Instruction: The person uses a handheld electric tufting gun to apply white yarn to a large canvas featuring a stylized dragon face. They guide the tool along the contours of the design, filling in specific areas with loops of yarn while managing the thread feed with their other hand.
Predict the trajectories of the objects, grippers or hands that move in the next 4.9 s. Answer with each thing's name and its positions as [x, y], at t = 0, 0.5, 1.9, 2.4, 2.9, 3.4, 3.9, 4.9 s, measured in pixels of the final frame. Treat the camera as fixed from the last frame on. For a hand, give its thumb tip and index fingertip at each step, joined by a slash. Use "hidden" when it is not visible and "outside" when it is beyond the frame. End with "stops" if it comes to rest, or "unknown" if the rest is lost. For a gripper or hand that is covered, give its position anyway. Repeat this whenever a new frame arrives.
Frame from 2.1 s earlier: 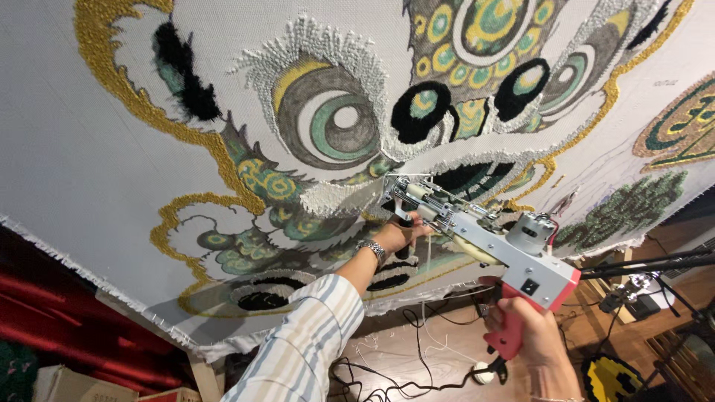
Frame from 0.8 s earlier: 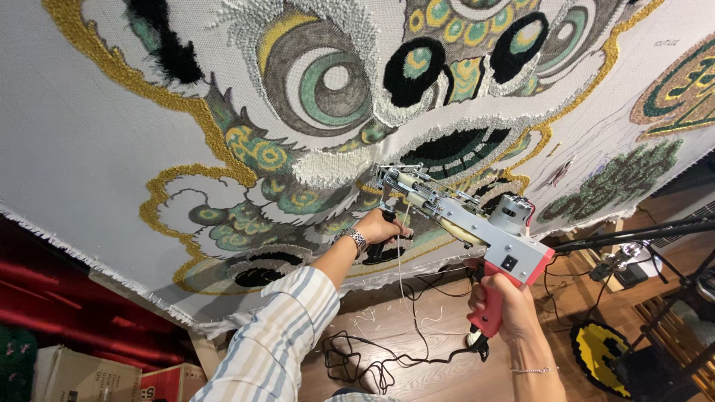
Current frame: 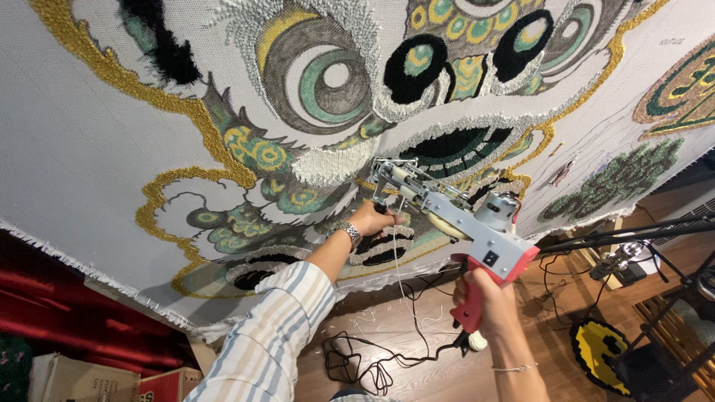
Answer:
grey and red tufting gun: [467, 228] [441, 229] [432, 215] [430, 212] [427, 208] [427, 207] [427, 206] [500, 216]
white yarn strand: [397, 255] [407, 250] hidden hidden hidden hidden hidden [422, 244]
left hand: [404, 220]/[390, 221] [349, 197]/[339, 188] [342, 174]/[334, 168] [343, 172]/[337, 168] [339, 169]/[337, 165] [339, 165]/[338, 162] [342, 163]/[339, 158] [432, 205]/[428, 206]
right hand: [469, 273]/[459, 261] [434, 264]/[431, 253] [423, 252]/[423, 251] [423, 254]/[424, 246] [419, 254]/[441, 223] [419, 252]/[434, 229] [420, 253]/[434, 233] [515, 276]/[493, 252]

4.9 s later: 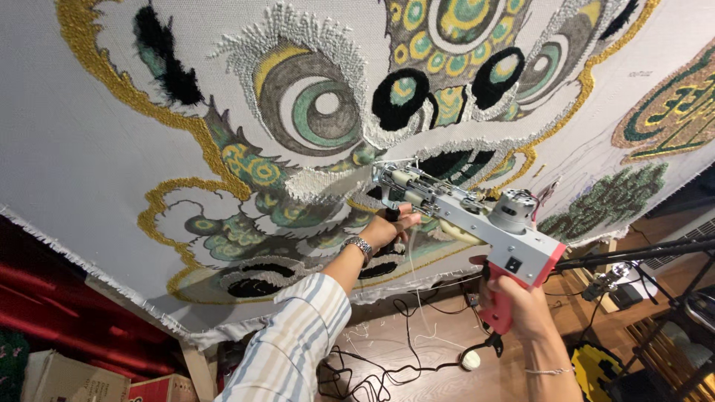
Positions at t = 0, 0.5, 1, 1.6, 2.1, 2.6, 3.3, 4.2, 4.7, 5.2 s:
grey and red tufting gun: [483, 228] [500, 239] [477, 251] [471, 246] [462, 237] [421, 232] [421, 230] [427, 229] [429, 237] [481, 243]
white yarn strand: [411, 255] [418, 263] [402, 275] [399, 274] [392, 269] [393, 252] hidden hidden [405, 257] [411, 274]
left hand: [420, 217]/[418, 219] [427, 221]/[415, 202] [413, 241]/[415, 245] [407, 245]/[407, 247] [401, 233]/[398, 237] [358, 207]/[348, 211] [351, 201]/[346, 198] [352, 199]/[345, 197] [364, 205]/[351, 212] [421, 230]/[417, 239]
right hand: [494, 284]/[474, 261] [513, 300]/[490, 275] [487, 303]/[470, 285] [478, 297]/[461, 282] [463, 283]/[451, 271] [414, 273]/[418, 266] [412, 269]/[413, 261] [415, 269]/[413, 257] [421, 277]/[418, 263] [493, 297]/[475, 276]

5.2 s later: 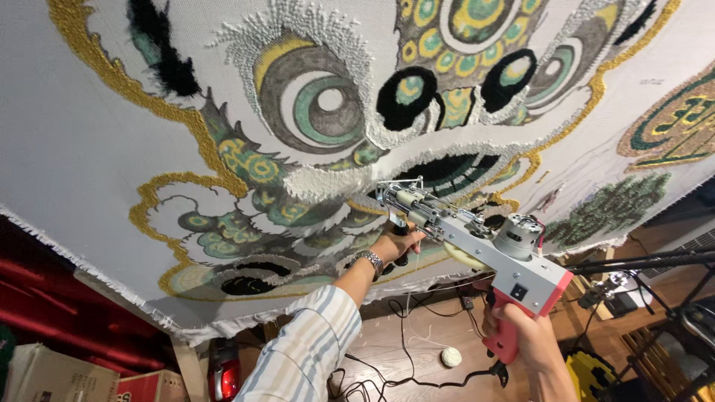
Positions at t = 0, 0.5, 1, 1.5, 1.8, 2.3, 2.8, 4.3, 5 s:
grey and red tufting gun: [487, 252] [491, 259] [479, 257] [464, 242] [446, 234] [434, 235] [434, 234] [428, 227] [430, 228]
white yarn strand: [411, 279] [411, 278] [404, 279] [395, 268] [394, 259] hidden hidden hidden hidden
left hand: [424, 234]/[419, 243] [420, 236]/[422, 240] [410, 245]/[413, 247] [401, 232]/[401, 235] [388, 222]/[381, 223] [358, 206]/[352, 205] [359, 202]/[352, 200] [359, 188]/[352, 189] [362, 187]/[357, 187]
right hand: [499, 312]/[480, 288] [500, 316]/[482, 295] [484, 311]/[469, 293] [463, 290]/[450, 276] [442, 280]/[434, 264] [421, 274]/[421, 270] [422, 274]/[421, 269] [421, 273]/[430, 256] [422, 275]/[433, 258]

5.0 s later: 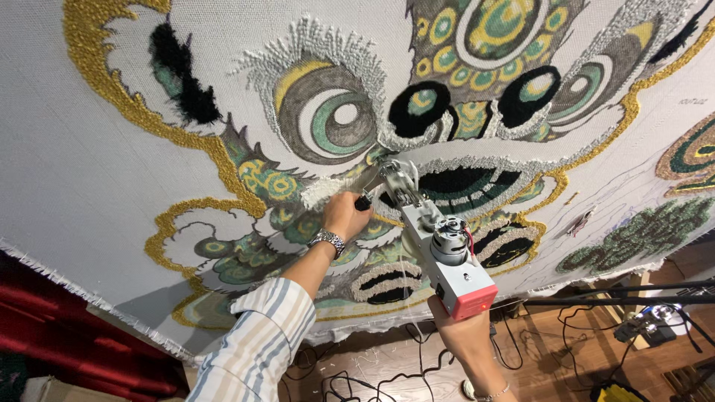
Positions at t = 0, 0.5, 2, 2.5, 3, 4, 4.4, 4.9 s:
grey and red tufting gun: [440, 250] [462, 253] [484, 238] [431, 291] [412, 315] [511, 282] [520, 294] [503, 300]
white yarn strand: hidden [401, 273] [448, 286] [654, 207] [580, 223] [441, 331] [407, 315] [399, 314]
left hand: [371, 207]/[366, 207] [399, 223]/[390, 222] [377, 228]/[383, 229] [362, 265]/[359, 269] [349, 278]/[349, 270] [418, 260]/[415, 258] [427, 268]/[427, 256] [413, 268]/[413, 268]
right hand: [432, 300]/[444, 282] [451, 307]/[450, 288] [555, 360]/[566, 352] [665, 184]/[629, 186] [598, 168]/[592, 163] [529, 323]/[510, 315] [529, 334]/[523, 329] [506, 336]/[505, 333]

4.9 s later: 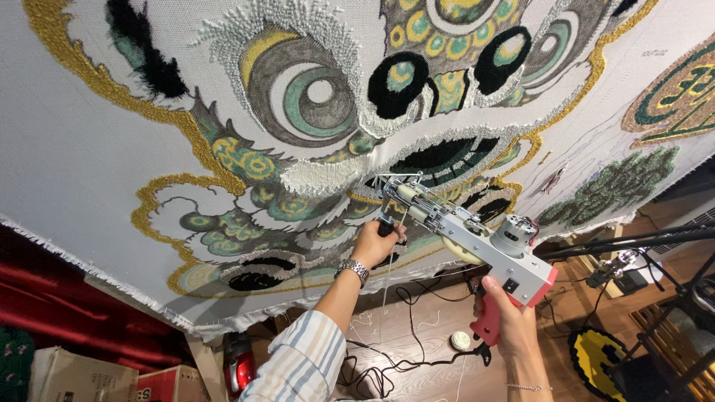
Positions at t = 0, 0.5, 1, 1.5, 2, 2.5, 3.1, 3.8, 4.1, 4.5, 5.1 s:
grey and red tufting gun: [484, 250] [472, 246] [466, 241] [460, 233] [442, 229] [414, 223] [415, 219] [414, 214] [415, 214] [416, 215] [465, 218]
white yarn strand: [389, 274] [376, 274] [375, 270] [381, 261] [386, 253] [373, 246] [380, 243] [389, 238] [390, 241] [394, 247] [386, 247]
left hand: [400, 230]/[400, 230] [392, 233]/[386, 236] [387, 229]/[380, 234] [388, 222]/[380, 223] [369, 210]/[357, 211] [343, 196]/[333, 190] [342, 188]/[334, 185] [343, 184]/[334, 181] [343, 183]/[336, 177] [343, 179]/[333, 172] [404, 198]/[396, 184]
right hand: [487, 280]/[486, 279] [475, 275]/[476, 274] [468, 267]/[470, 268] [457, 260]/[460, 265] [430, 259]/[440, 256] [403, 258]/[421, 238] [402, 255]/[419, 239] [402, 250]/[416, 236] [402, 252]/[415, 240] [402, 250]/[415, 235] [460, 259]/[459, 249]

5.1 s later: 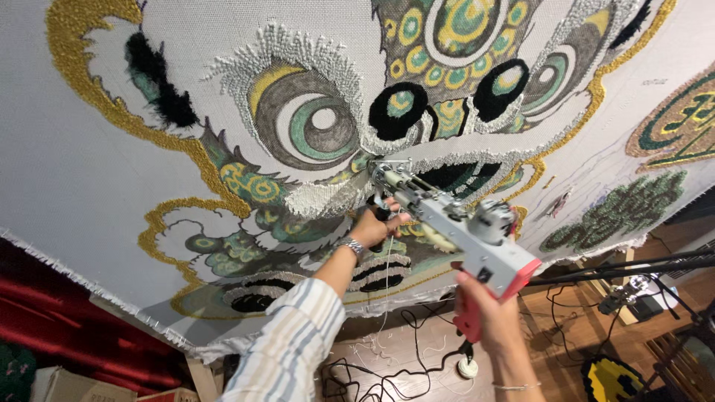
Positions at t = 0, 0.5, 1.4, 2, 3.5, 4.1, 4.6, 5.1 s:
grey and red tufting gun: [467, 239] [510, 247] [510, 267] [506, 269] [469, 245] [428, 240] [432, 236] [431, 234]
white yarn strand: [389, 266] [408, 278] [398, 278] [405, 279] [386, 274] [384, 266] [386, 259] hidden
left hand: [407, 217]/[399, 204] [426, 229]/[429, 236] [413, 240]/[418, 244] [419, 240]/[424, 237] [398, 235]/[396, 238] [345, 212]/[341, 209] [346, 203]/[343, 201] [345, 200]/[342, 199]
right hand: [461, 279]/[461, 270] [519, 295]/[499, 287] [518, 315]/[492, 300] [512, 312]/[493, 301] [468, 279]/[457, 281] [414, 274]/[422, 274] [415, 271]/[424, 274] [413, 270]/[429, 254]

